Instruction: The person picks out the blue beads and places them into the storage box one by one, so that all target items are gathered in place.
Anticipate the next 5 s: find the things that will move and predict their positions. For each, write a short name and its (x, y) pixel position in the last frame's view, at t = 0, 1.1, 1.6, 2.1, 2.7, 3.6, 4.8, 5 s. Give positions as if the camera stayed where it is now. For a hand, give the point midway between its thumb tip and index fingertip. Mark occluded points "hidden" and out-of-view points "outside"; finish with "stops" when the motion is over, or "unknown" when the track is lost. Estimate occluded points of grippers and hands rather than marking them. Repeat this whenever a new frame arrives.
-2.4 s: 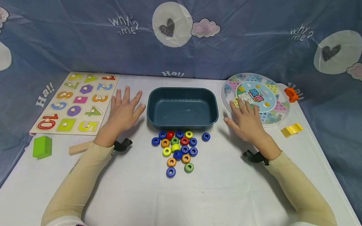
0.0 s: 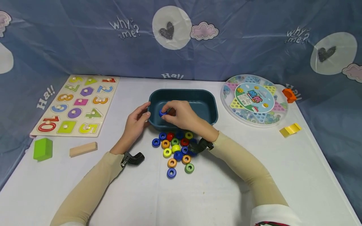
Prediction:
blue bead: (193, 143) (193, 143) (193, 143) (193, 143) (193, 142) (193, 137) (166, 117) (166, 117)
right hand: (158, 116) (154, 116) (154, 111) (184, 124) (190, 145) (190, 140) (164, 117) (164, 116)

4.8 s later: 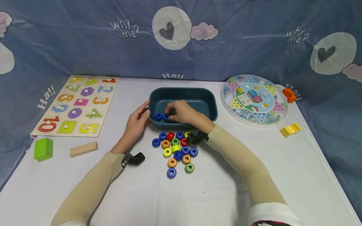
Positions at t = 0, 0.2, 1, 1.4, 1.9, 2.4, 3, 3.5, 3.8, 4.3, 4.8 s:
blue bead: (193, 152) (193, 152) (193, 152) (193, 152) (194, 151) (194, 151) (186, 123) (176, 113) stops
right hand: (164, 117) (164, 116) (177, 119) (189, 150) (190, 156) (190, 156) (183, 127) (170, 114) (169, 116) (170, 114) (176, 115)

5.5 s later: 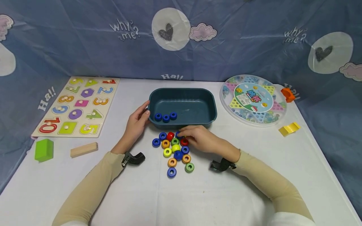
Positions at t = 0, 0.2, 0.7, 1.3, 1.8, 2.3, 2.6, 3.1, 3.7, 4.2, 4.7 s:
blue bead: (179, 134) (178, 134) (180, 137) (180, 137) (180, 137) (180, 135) (183, 114) stops
right hand: (178, 138) (178, 138) (180, 140) (180, 141) (178, 140) (177, 137) (180, 117) (178, 113) (177, 115) (178, 111) (183, 143)

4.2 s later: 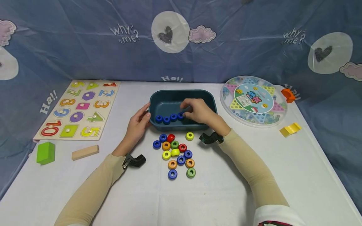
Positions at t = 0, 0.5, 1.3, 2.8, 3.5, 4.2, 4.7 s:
blue bead: (188, 154) (188, 154) (190, 153) (187, 113) stops
right hand: (178, 112) (184, 144) (187, 157) (183, 112) (182, 113) (155, 135) (154, 147)

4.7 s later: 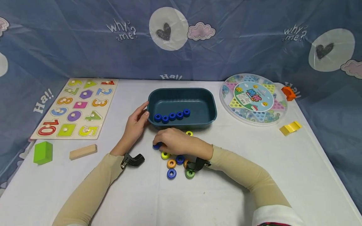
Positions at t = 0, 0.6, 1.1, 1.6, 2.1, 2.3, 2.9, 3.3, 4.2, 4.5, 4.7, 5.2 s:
blue bead: (157, 146) (157, 146) (178, 117) (190, 109) (193, 113) stops
blue bead: (163, 137) (163, 137) (163, 137) (163, 137) (163, 137) (163, 137) (163, 137) (163, 138) (166, 139) (163, 131) (180, 112) (195, 106)
right hand: (153, 147) (153, 147) (172, 120) (185, 109) (187, 112) (187, 111) (168, 119) (158, 140) (160, 141) (160, 134) (175, 115) (190, 107)

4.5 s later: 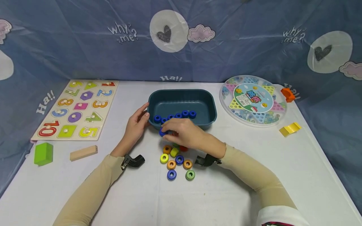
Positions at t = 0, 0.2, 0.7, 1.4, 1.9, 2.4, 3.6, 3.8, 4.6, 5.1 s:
blue bead: (163, 132) (180, 113) (195, 107) (194, 110) (194, 110) (194, 110) (194, 110) (194, 110) (194, 110) hidden
blue bead: (179, 159) (179, 159) (179, 159) (179, 159) (179, 159) (179, 160) (197, 116) (197, 116) (197, 116) hidden
blue bead: (171, 175) (171, 175) (171, 175) (171, 175) (171, 175) (171, 175) (171, 175) (171, 175) (168, 156) (189, 104)
right hand: (160, 135) (175, 116) (190, 108) (190, 107) (183, 113) (175, 164) (191, 114) (183, 120) (163, 158) (182, 105)

